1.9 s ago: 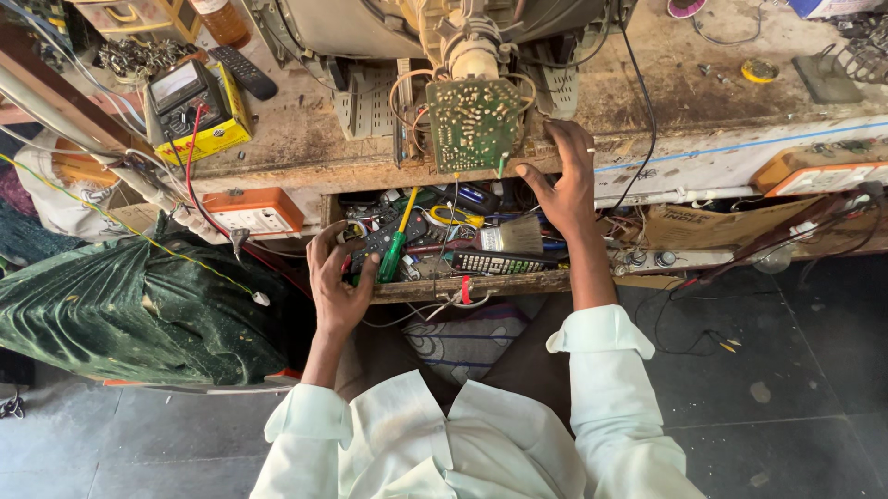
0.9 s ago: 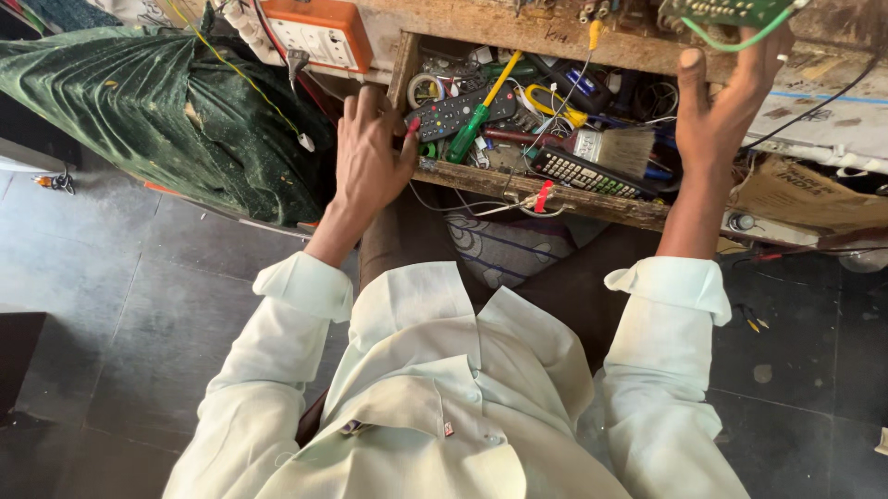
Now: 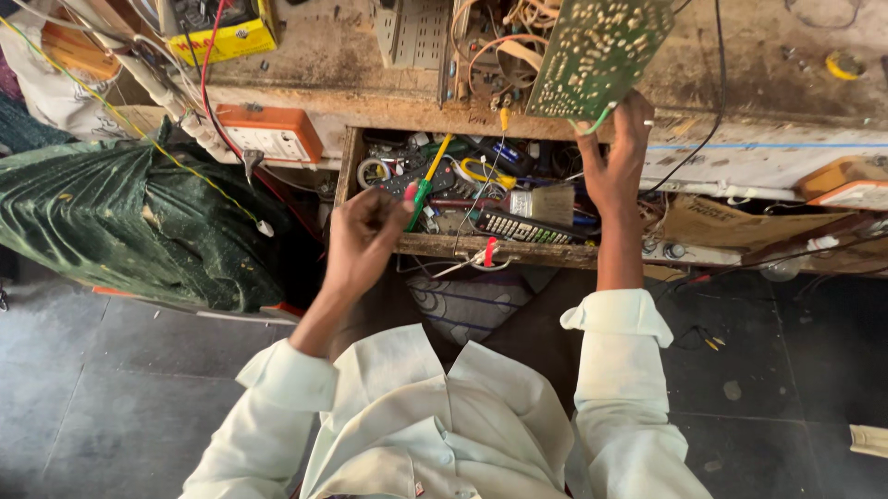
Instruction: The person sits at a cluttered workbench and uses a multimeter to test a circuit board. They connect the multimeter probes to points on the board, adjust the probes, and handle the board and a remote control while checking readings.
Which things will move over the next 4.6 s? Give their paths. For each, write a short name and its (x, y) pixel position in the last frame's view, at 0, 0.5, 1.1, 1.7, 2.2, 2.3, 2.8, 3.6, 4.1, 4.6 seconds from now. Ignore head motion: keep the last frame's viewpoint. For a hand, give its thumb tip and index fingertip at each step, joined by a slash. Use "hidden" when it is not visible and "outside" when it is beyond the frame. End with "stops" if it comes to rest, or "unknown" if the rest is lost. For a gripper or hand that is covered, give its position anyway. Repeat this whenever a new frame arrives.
red RCA plug on thin grey lead: (411, 191) (487, 127) (492, 121) (492, 119) (493, 118) stops
left hand: (410, 207)/(400, 220) (490, 137)/(482, 158) (492, 132)/(485, 151) (495, 128)/(486, 150) (496, 128)/(490, 147) (496, 127)/(490, 146) (497, 124)/(493, 142) (497, 120)/(497, 137) stops

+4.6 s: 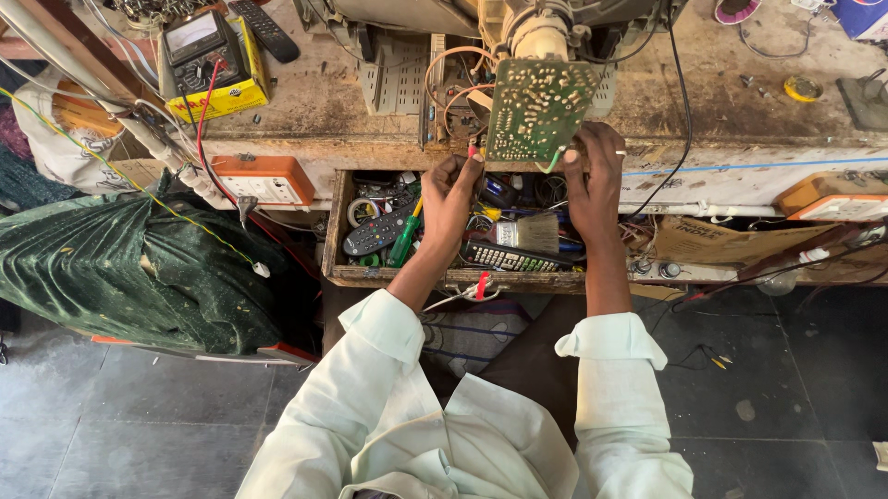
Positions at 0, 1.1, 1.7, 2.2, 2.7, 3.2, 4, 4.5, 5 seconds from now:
white cable with red tape: (481, 286) (481, 286) (481, 286) (481, 286) (481, 286) (481, 286) (449, 284) (447, 285) (401, 288)
left hand: (477, 156)/(483, 177) (480, 157)/(493, 177) (478, 155)/(489, 173) (477, 156)/(490, 171) (479, 157)/(493, 176) (486, 204)/(487, 218) (427, 259)/(434, 250) (427, 265)/(431, 250) (361, 327)/(382, 268)

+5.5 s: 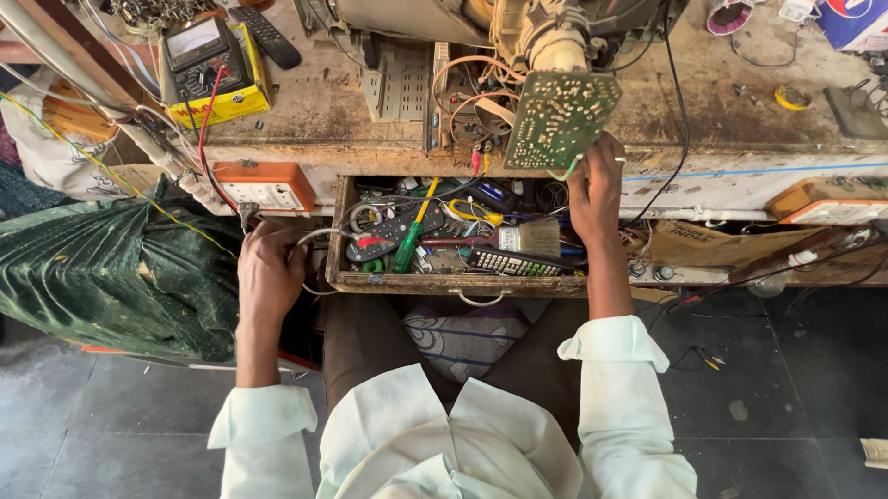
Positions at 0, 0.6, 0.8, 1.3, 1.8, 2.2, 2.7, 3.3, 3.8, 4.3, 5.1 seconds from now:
white cable with red tape: (364, 241) (366, 238) (375, 246) (393, 265) (316, 271) stops
left hand: (300, 248)/(299, 235) (358, 235)/(329, 211) (354, 238)/(325, 218) (364, 265)/(360, 241) (408, 271)/(401, 247) (394, 252)/(386, 232) (392, 246)/(380, 229) (389, 247)/(383, 240) stops

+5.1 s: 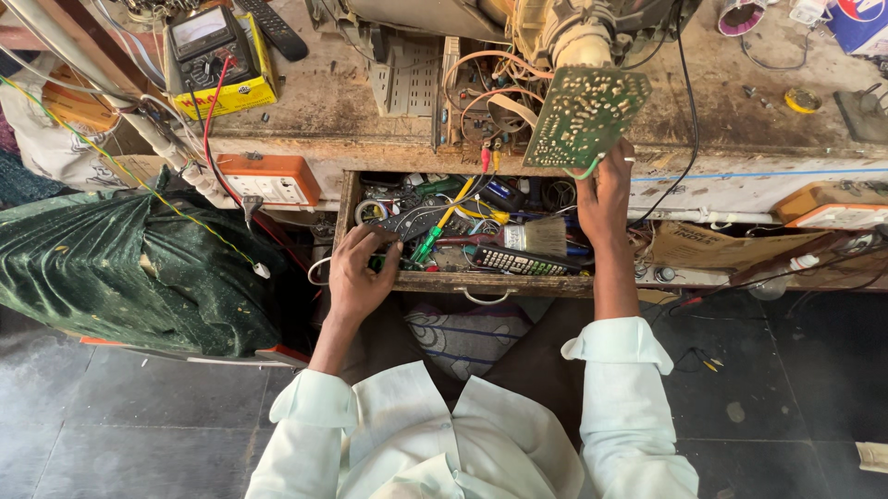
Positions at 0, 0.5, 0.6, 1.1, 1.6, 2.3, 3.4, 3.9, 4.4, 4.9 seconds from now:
dark grey remote with coloured buttons: (409, 225) (409, 225) (408, 225) (398, 224) (377, 220) stops
left hand: (397, 245)/(393, 239) (397, 245)/(393, 240) (397, 246)/(393, 240) (391, 248)/(385, 243) (371, 245)/(369, 236) stops
right hand: (573, 155)/(575, 137) (570, 157)/(571, 143) (571, 158)/(571, 145) (593, 150)/(594, 139) (511, 188)/(510, 177) (470, 167)/(465, 151) stops

